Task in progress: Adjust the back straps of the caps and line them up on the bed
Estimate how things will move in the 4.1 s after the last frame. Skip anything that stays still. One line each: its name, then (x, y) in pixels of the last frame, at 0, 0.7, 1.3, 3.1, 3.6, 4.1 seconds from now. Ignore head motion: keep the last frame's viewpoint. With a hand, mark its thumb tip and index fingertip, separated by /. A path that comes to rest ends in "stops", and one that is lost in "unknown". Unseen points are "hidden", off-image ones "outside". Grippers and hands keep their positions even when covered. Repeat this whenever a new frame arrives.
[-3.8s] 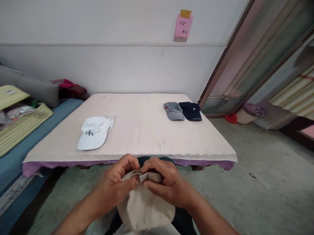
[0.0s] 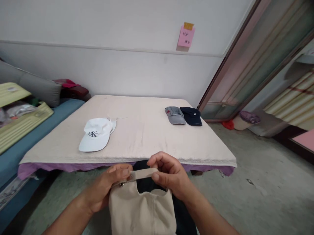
beige baseball cap: (142, 209) (162, 210) (222, 224) (168, 145) (169, 91) (159, 110)
left hand: (130, 171)/(126, 181) (141, 179)/(141, 187) (175, 170)/(173, 189) unknown
right hand: (152, 176)/(149, 166) (166, 175)/(166, 171) (209, 177)/(200, 172) (186, 161)/(178, 156) (178, 107)/(177, 105) (166, 115)/(166, 115)

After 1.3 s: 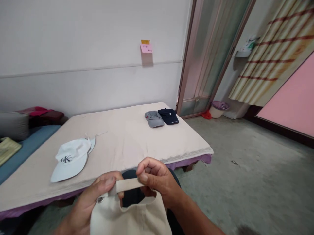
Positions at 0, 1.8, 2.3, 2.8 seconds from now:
beige baseball cap: (130, 214) (132, 152) (133, 101) (136, 119)
right hand: (142, 174)/(142, 172) (156, 162)/(151, 159) (146, 113)/(146, 112) (145, 121)/(145, 122)

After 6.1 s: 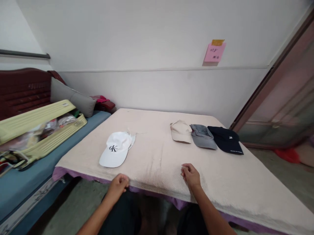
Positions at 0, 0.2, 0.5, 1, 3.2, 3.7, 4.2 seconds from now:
white CK baseball cap: (116, 148) (116, 148) (116, 147) (115, 145) (118, 145) (122, 143) (127, 142)
left hand: (128, 177)/(127, 178) (116, 162)/(113, 160) (119, 162)/(113, 155) (116, 161)/(111, 154) (108, 154)/(105, 155) unknown

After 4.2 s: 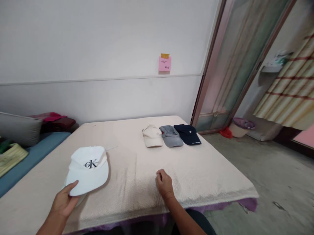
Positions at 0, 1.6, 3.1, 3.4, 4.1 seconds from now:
white CK baseball cap: (89, 168) (112, 203) outside outside outside
left hand: (81, 181)/(80, 172) (109, 221)/(110, 215) unknown
right hand: (160, 175)/(157, 176) (159, 176)/(156, 175) outside outside outside

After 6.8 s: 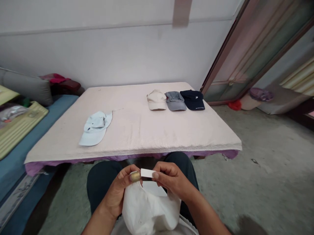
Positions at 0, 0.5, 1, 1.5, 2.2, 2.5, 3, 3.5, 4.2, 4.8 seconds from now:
left hand: (137, 174)/(136, 175) (137, 174)/(136, 175) (137, 175)/(136, 176) (136, 176)/(135, 175) (137, 175)/(136, 176) (135, 173)/(137, 174) (143, 183)/(142, 176) (141, 183)/(138, 181) (140, 176)/(138, 185) (141, 177)/(141, 184)
right hand: (153, 173)/(157, 182) (152, 173)/(157, 183) (151, 173)/(156, 182) (150, 172)/(156, 182) (148, 176)/(150, 184) (149, 176)/(150, 183) (147, 180)/(143, 171) (146, 179)/(146, 175) (151, 179)/(149, 174) (148, 178)/(147, 173)

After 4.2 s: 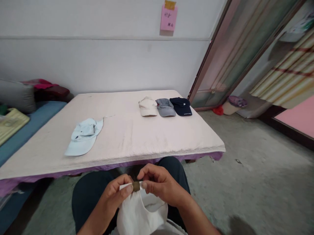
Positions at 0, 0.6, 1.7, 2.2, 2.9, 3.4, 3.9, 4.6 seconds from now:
white CK baseball cap: (141, 211) (140, 215) (138, 213) (139, 217) stops
left hand: (131, 183)/(128, 193) (132, 183)/(131, 191) (133, 184)/(127, 194) (137, 189)/(128, 193) (135, 190)/(135, 184) (133, 186)/(132, 184) (130, 186)/(131, 188) (133, 183)/(130, 197)
right hand: (140, 185)/(139, 180) (138, 184)/(137, 180) (135, 191)/(135, 185) (135, 192)/(140, 190) (137, 190)/(140, 189) (141, 189)/(144, 189) (138, 186)/(141, 187) (139, 180)/(139, 179)

